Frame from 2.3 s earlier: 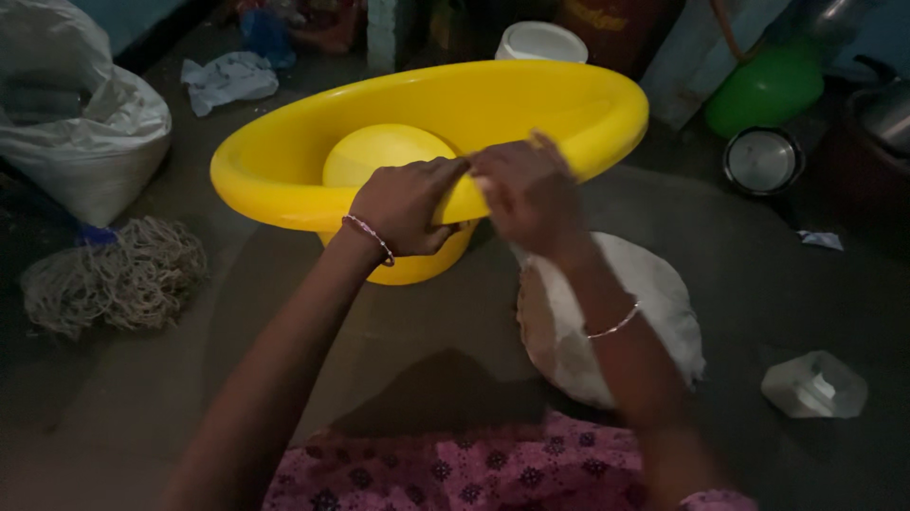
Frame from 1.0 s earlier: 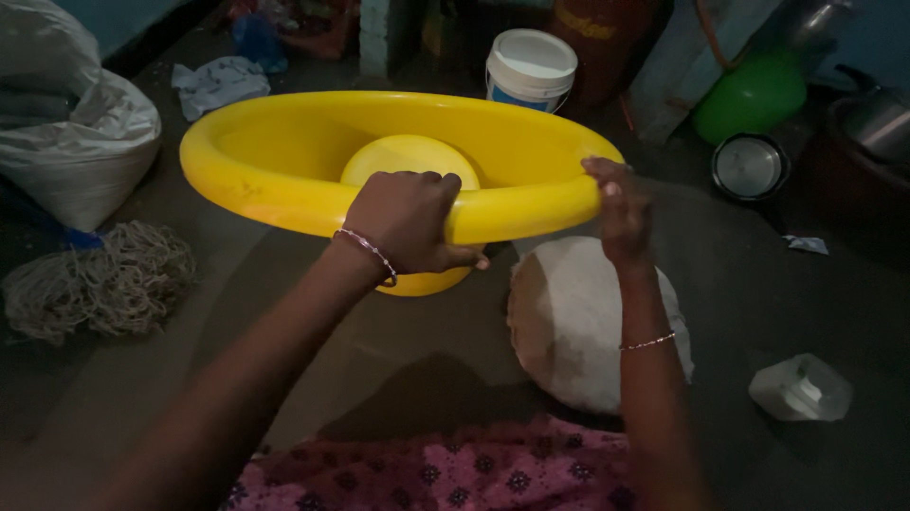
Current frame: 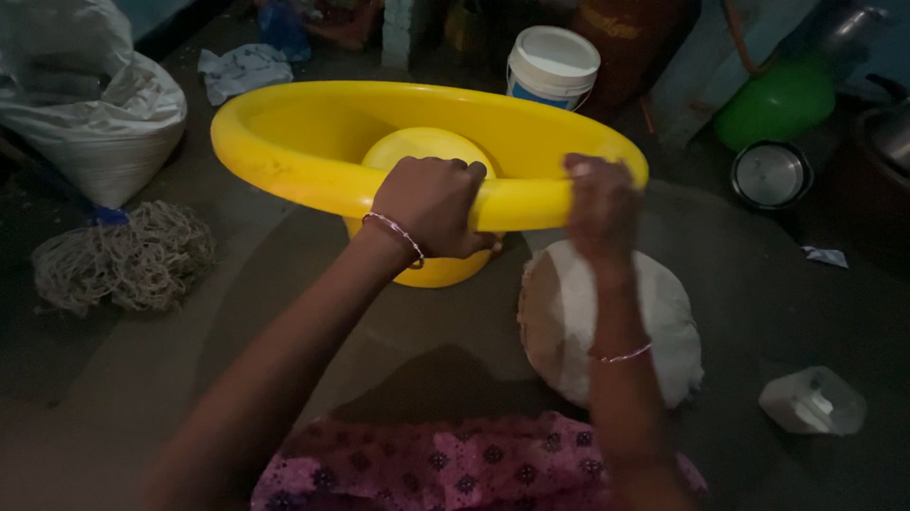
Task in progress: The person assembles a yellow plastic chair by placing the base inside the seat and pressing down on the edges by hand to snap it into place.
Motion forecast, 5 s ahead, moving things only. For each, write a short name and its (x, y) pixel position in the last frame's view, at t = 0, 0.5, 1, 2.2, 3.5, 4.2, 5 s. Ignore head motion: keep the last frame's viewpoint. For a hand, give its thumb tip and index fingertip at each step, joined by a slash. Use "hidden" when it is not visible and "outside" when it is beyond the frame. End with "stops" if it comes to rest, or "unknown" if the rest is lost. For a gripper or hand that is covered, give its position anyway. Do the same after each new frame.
large yellow plastic tub-shaped seat: (427, 163) (426, 163) (426, 165) (443, 174) (422, 157) (415, 160) (423, 162)
left hand: (493, 248)/(463, 191) (493, 243)/(465, 193) (485, 240)/(461, 183) (466, 249)/(448, 184) (419, 160)/(396, 174) (415, 161)/(392, 177) (411, 157)/(392, 170)
right hand: (588, 164)/(564, 161) (590, 177)/(569, 168) (498, 189)/(491, 169) (598, 185)/(577, 173) (441, 209)/(443, 182) (487, 198)/(483, 170) (447, 215)/(446, 175)

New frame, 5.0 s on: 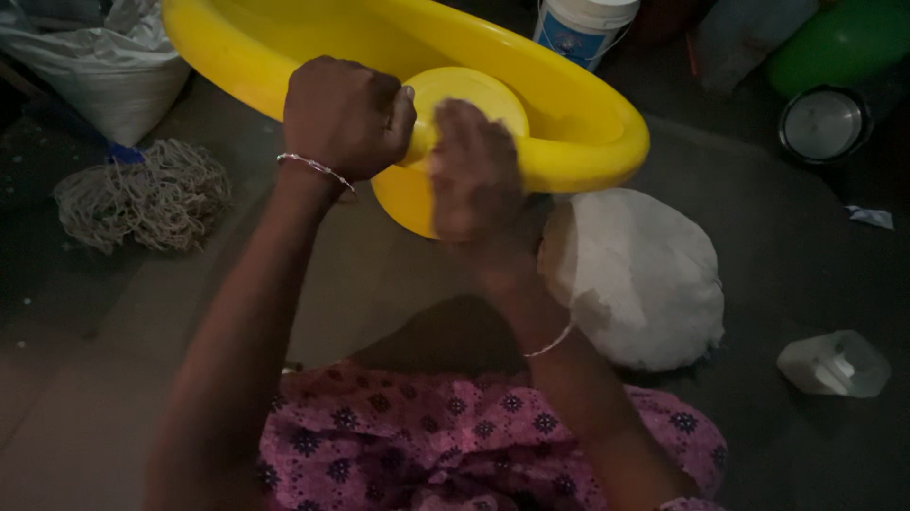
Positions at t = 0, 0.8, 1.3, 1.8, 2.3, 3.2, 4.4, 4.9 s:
large yellow plastic tub-shaped seat: (419, 99) (414, 98) (407, 86) (401, 93) (396, 97) (398, 91) (394, 97) (386, 92)
left hand: (407, 94)/(387, 110) (405, 97)/(383, 113) (322, 72)/(297, 55) (421, 120)/(376, 140) (414, 108)/(379, 120) (409, 102)/(375, 120) stops
right hand: (444, 161)/(445, 115) (485, 149)/(475, 124) (540, 137)/(522, 138) (509, 189)/(500, 173) (469, 176)/(469, 148) (407, 175)/(414, 131) (547, 169)/(538, 167) (435, 189)/(436, 150)

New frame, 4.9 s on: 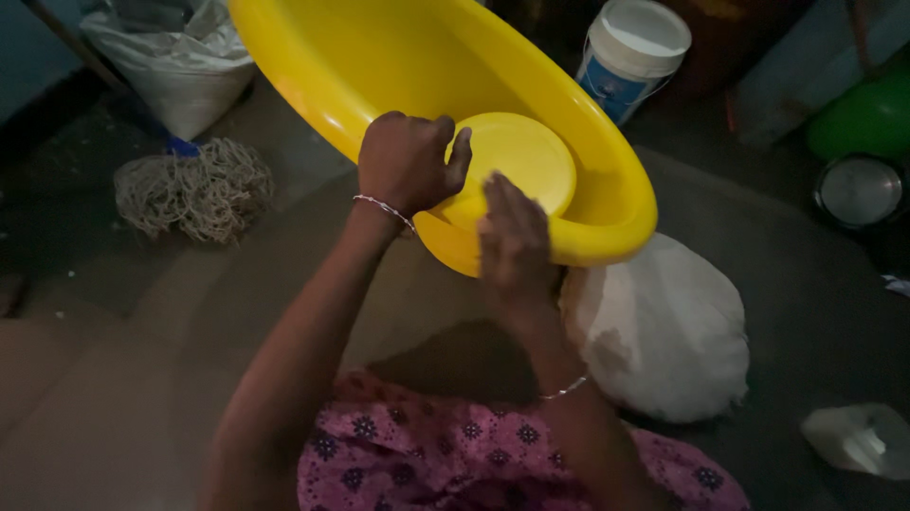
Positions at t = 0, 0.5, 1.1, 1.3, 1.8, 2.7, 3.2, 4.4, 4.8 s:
large yellow plastic tub-shaped seat: (452, 128) (452, 122) (457, 131) (459, 126) (454, 126) (427, 122) stops
left hand: (466, 137)/(438, 152) (462, 131)/(434, 144) (458, 129)/(431, 139) (453, 128)/(431, 139) (428, 115)/(400, 122) (473, 194)/(452, 207) stops
right hand: (487, 224)/(491, 186) (506, 198)/(510, 187) (548, 204)/(549, 210) (478, 201)/(481, 178) (539, 213)/(535, 205) (491, 213)/(489, 208) (549, 220)/(545, 219) (542, 213)/(530, 214) (530, 249)/(532, 219)

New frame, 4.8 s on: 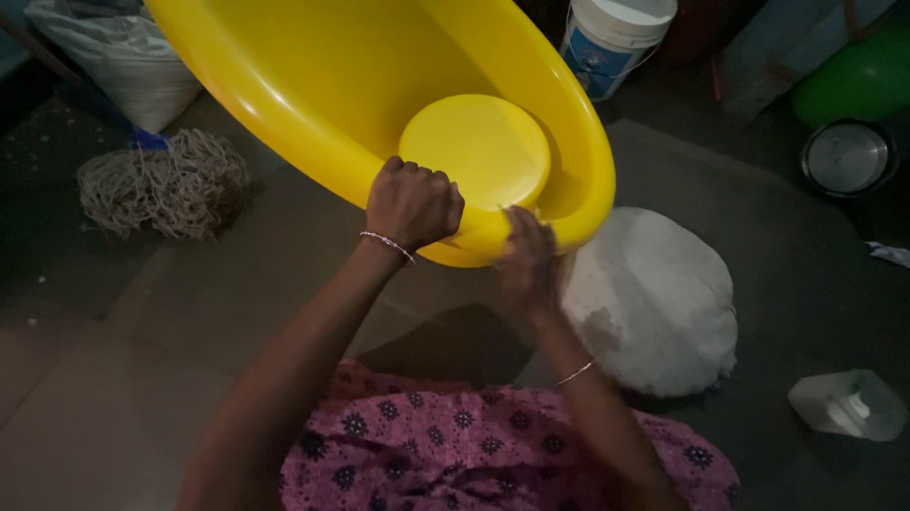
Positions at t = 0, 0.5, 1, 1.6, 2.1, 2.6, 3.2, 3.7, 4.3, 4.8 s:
left hand: (450, 187)/(429, 205) (454, 194)/(430, 207) (370, 160)/(351, 163) (418, 203)/(387, 206) (407, 201)/(381, 206) (402, 202)/(386, 204) (402, 202)/(387, 203) (401, 202)/(386, 203) (401, 203)/(383, 204) (310, 176)/(296, 164)
right hand: (511, 243)/(512, 212) (497, 217)/(486, 206) (482, 222)/(476, 216) (526, 245)/(522, 233) (436, 244)/(439, 217) (460, 218)/(464, 227) (496, 228)/(490, 224) (503, 255)/(492, 227) (491, 248)/(478, 222) (440, 257)/(434, 235)

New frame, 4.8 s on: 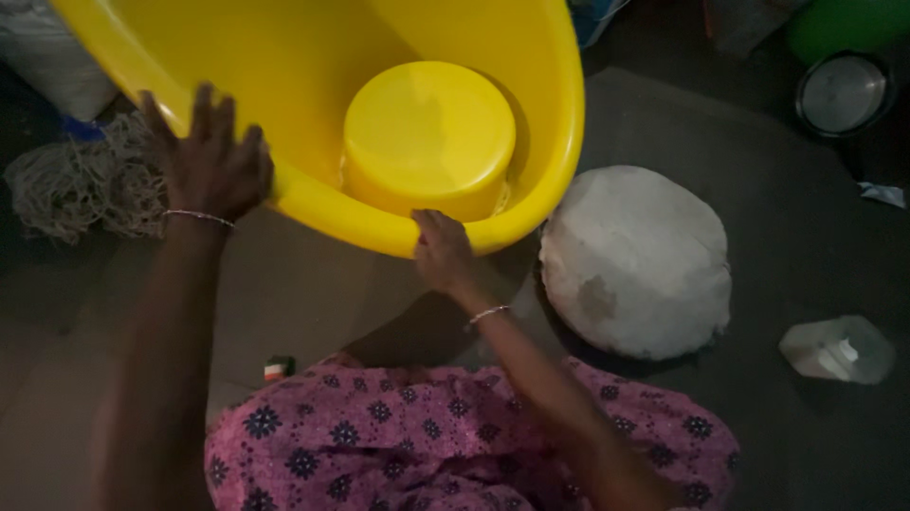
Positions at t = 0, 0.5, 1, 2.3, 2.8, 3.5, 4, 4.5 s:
large yellow plastic tub-shaped seat: (348, 88) (351, 88) (352, 90) (352, 90) (350, 88) (354, 98) stops
left hand: (274, 160)/(257, 148) (393, 189)/(368, 207) (388, 199)/(374, 213) (388, 201)/(376, 215) (392, 204)/(379, 216) (292, 177)/(229, 137) (279, 178)/(234, 140) (277, 181)/(234, 143)
right hand: (423, 237)/(415, 213) (447, 235)/(435, 208) (407, 228)/(405, 215) (439, 226)/(439, 215) (512, 203)/(512, 200) (411, 246)/(412, 239) (419, 239)/(429, 242) (467, 232)/(472, 231)

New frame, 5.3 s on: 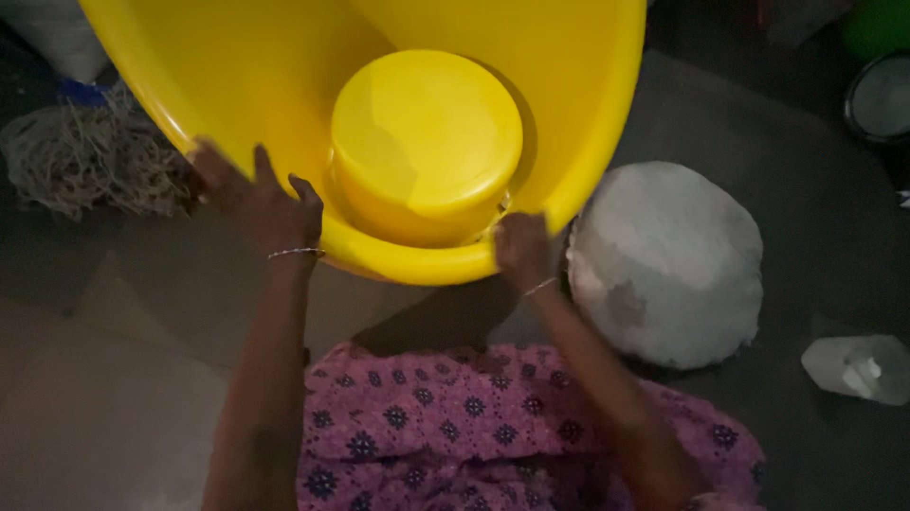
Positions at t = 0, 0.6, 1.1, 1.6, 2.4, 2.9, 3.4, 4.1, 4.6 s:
large yellow plastic tub-shaped seat: (377, 102) (372, 117) (377, 113) (379, 110) (394, 89) (396, 57) stops
left hand: (293, 179)/(258, 147) (440, 295)/(411, 257) (439, 293)/(406, 261) (434, 294)/(408, 264) (408, 228)/(380, 214) (366, 164)/(357, 169) (359, 163)/(354, 169) (365, 172)/(350, 163) (367, 168)/(348, 167)
right hand: (500, 227)/(501, 228) (553, 198)/(551, 184) (444, 248)/(446, 245) (441, 245)/(452, 249) (457, 255)/(473, 264) (437, 176)/(458, 150) (464, 125)/(482, 99) (395, 104)/(408, 69) (384, 127)/(396, 97)

